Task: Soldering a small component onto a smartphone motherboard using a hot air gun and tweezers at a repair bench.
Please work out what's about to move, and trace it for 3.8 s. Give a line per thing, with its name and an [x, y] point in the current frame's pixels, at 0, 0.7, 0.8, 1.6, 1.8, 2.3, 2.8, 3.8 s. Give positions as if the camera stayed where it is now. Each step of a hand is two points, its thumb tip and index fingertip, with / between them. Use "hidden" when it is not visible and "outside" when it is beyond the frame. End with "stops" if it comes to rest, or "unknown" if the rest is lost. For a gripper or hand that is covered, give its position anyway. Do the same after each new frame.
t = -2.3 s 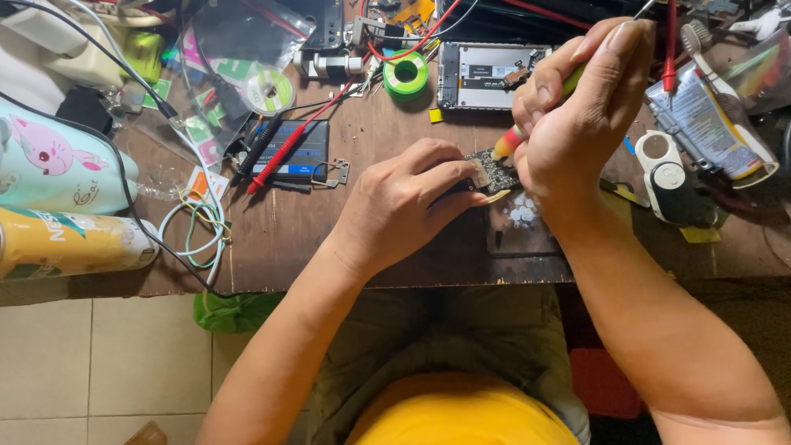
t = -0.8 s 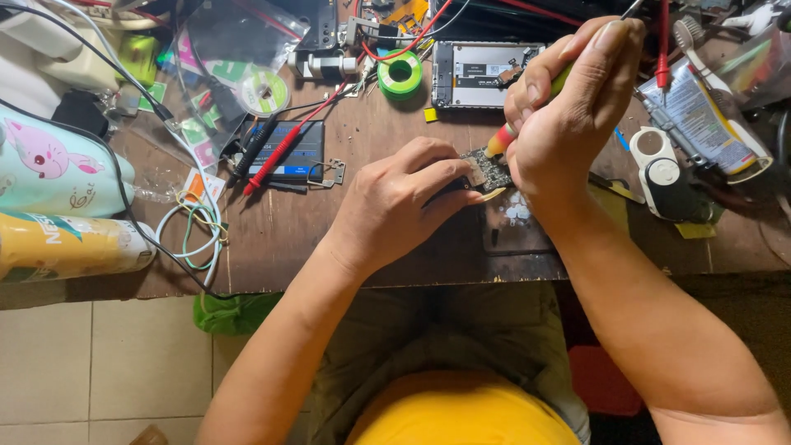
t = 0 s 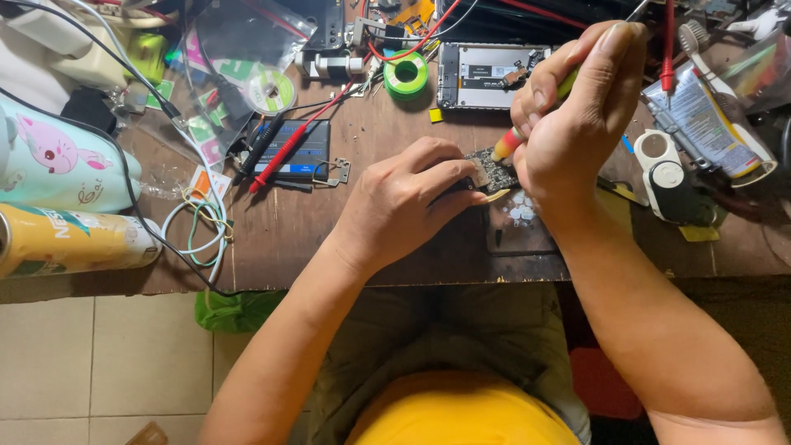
green flux syringe with orange tip: [541, 111] [582, 106] [578, 107] [613, 123] [622, 127] [644, 84] stops
metal tweezers: [615, 189] [615, 189] [615, 189] [615, 189] [615, 189] [615, 189] [615, 189] [594, 182]
left hand: [484, 192]/[471, 170] [484, 188]/[473, 167] [479, 184]/[469, 164] [481, 190]/[465, 170] [477, 187]/[464, 172] [469, 182]/[467, 163] [463, 185]/[465, 160] [401, 188]/[396, 230]
right hand: [621, 35]/[575, 60] [688, 38]/[630, 54] [664, 46]/[612, 56] [637, 123]/[646, 101] [620, 121]/[606, 143] [662, 164]/[622, 158] [598, 172]/[605, 160] [562, 178]/[568, 171]

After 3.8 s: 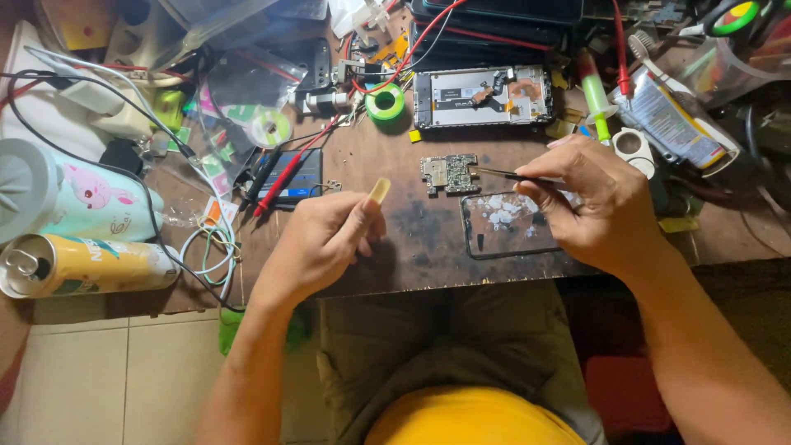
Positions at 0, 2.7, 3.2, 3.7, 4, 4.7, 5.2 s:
metal tweezers: [525, 178] [380, 149] [379, 151] [376, 135] [359, 125] [365, 128] [366, 131]
dark gray hot air gun: hidden hidden [729, 91] [704, 94] [651, 67] [561, 35] [572, 43]
left hand: [375, 200]/[377, 240] [402, 145]/[407, 141] [393, 151]/[396, 140] [392, 149]/[394, 143] [386, 146]/[396, 140] [401, 145]/[403, 129] [399, 138]/[408, 145]

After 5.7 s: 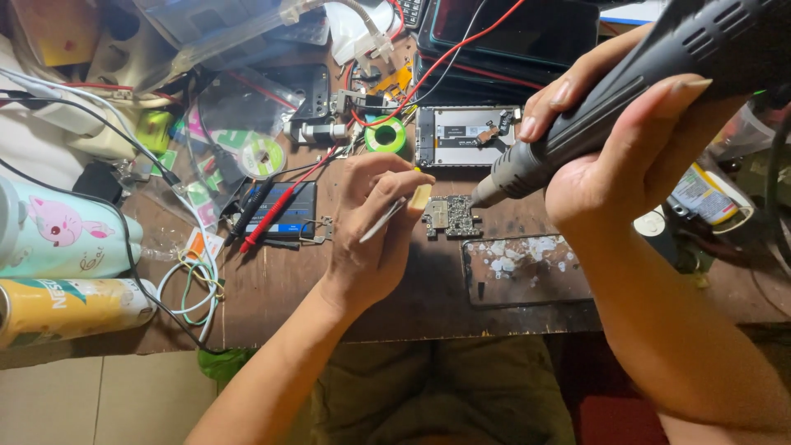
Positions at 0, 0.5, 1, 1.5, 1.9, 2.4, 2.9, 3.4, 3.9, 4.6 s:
metal tweezers: [384, 219] [389, 208] [372, 183] [379, 185] [373, 182] [382, 183] stops
dark gray hot air gun: [624, 99] [636, 91] [626, 100] [612, 110] [597, 123] [587, 127] [588, 125] [598, 124] stops
left hand: [415, 200]/[428, 178] [416, 193]/[434, 179] [420, 189]/[420, 178] [419, 187]/[421, 172] [417, 187]/[415, 173] [416, 190]/[414, 183] stops
right hand: [678, 82]/[704, 16] [672, 87]/[673, 35] [676, 81]/[682, 8] [685, 77]/[631, 41] [680, 82]/[668, 31] [656, 95]/[626, 78] [673, 90]/[628, 79] [672, 84]/[631, 56] [659, 93]/[611, 61] [669, 100]/[626, 25]

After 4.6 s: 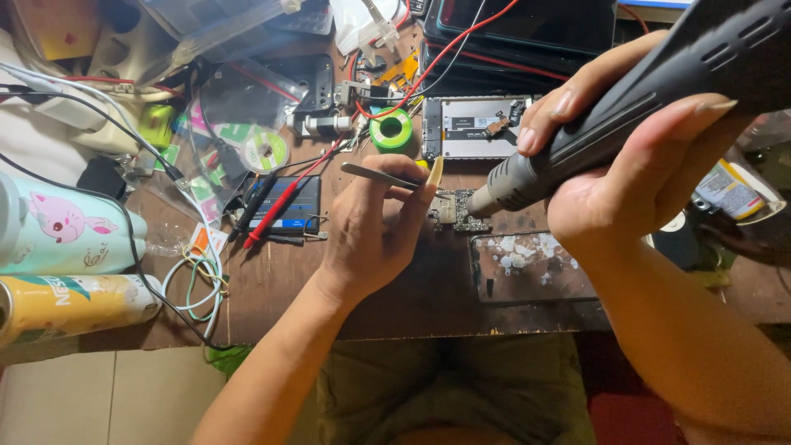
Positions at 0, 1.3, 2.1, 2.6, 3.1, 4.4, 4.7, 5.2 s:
dark gray hot air gun: [618, 114] [624, 102] [621, 102] [617, 104] [616, 103] [622, 99] [621, 102] [629, 102]
left hand: [427, 188]/[417, 176] [431, 191]/[420, 173] [417, 185]/[420, 172] [421, 185]/[418, 174] [416, 185]/[413, 171] [414, 186]/[418, 173] stops
right hand: [697, 86]/[648, 4] [681, 79]/[683, 6] [679, 85]/[687, 6] [698, 79]/[687, 24] [699, 70]/[653, 28] [697, 69]/outside [702, 72]/[660, 8] [704, 75]/outside

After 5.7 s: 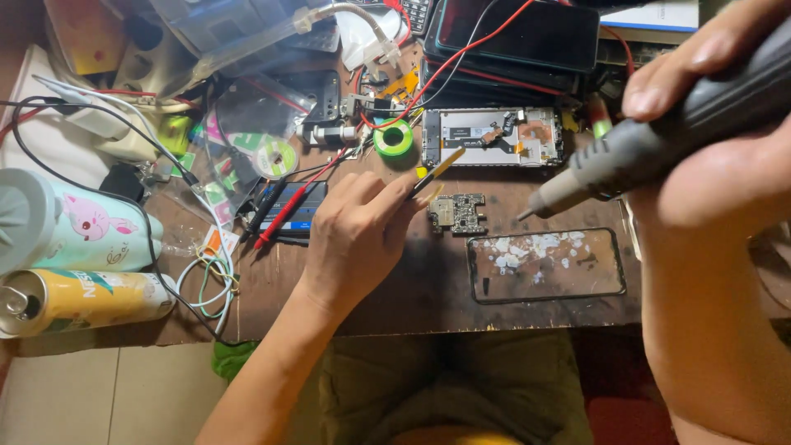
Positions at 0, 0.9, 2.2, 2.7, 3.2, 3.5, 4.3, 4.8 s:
green flux syringe with orange tip: hidden [615, 147] hidden [478, 125] [389, 140] [395, 149] [387, 139] [387, 143]
dark gray hot air gun: [674, 130] [744, 188] [754, 244] [733, 244] [672, 213] [664, 214] [649, 167] [623, 137]
left hand: [421, 195]/[417, 176] [513, 144]/[545, 132] [651, 177]/[619, 151] [468, 114]/[467, 91] [379, 120]/[378, 108] [325, 107]/[383, 121] [347, 93]/[374, 89] [347, 103]/[378, 118]
right hand: [772, 96]/[712, 66] outside outside outside outside/[735, 142] outside/[725, 143] [773, 173]/[702, 96] [731, 96]/[660, 82]

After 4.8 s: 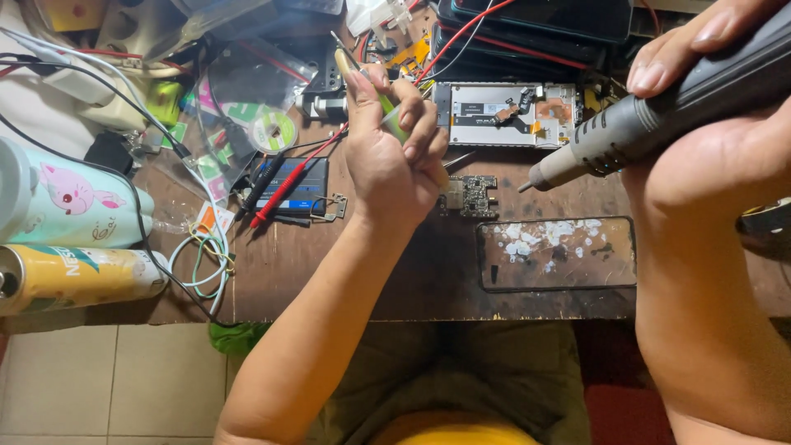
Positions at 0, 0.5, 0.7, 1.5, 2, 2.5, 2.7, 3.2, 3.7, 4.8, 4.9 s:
green flux syringe with orange tip: [392, 117] [390, 122] [391, 123] [396, 124] [391, 124] [426, 132] [464, 159] [490, 163] [500, 167] [505, 173] [514, 177]
dark gray hot air gun: [661, 116] [663, 124] [662, 125] [661, 127] [665, 127] [668, 132] [674, 136] [676, 136] [670, 136] stops
left hand: [348, 71]/[383, 89] [346, 74]/[381, 97] [348, 74]/[381, 95] [355, 75]/[387, 100] [345, 78]/[379, 98] [384, 95]/[422, 113] [437, 127]/[466, 143] [481, 145]/[508, 144] [492, 152]/[513, 153] [495, 157]/[513, 165] [509, 168]/[519, 180]
right hand: outside/[708, 53] [786, 107]/[717, 55] [789, 98]/[714, 59] [771, 127]/[712, 60] [767, 108]/[716, 59] [788, 130]/[719, 66] outside/[721, 70] [782, 115]/[718, 75] [768, 119]/[718, 75] [772, 136]/[717, 78] [773, 138]/[717, 78]

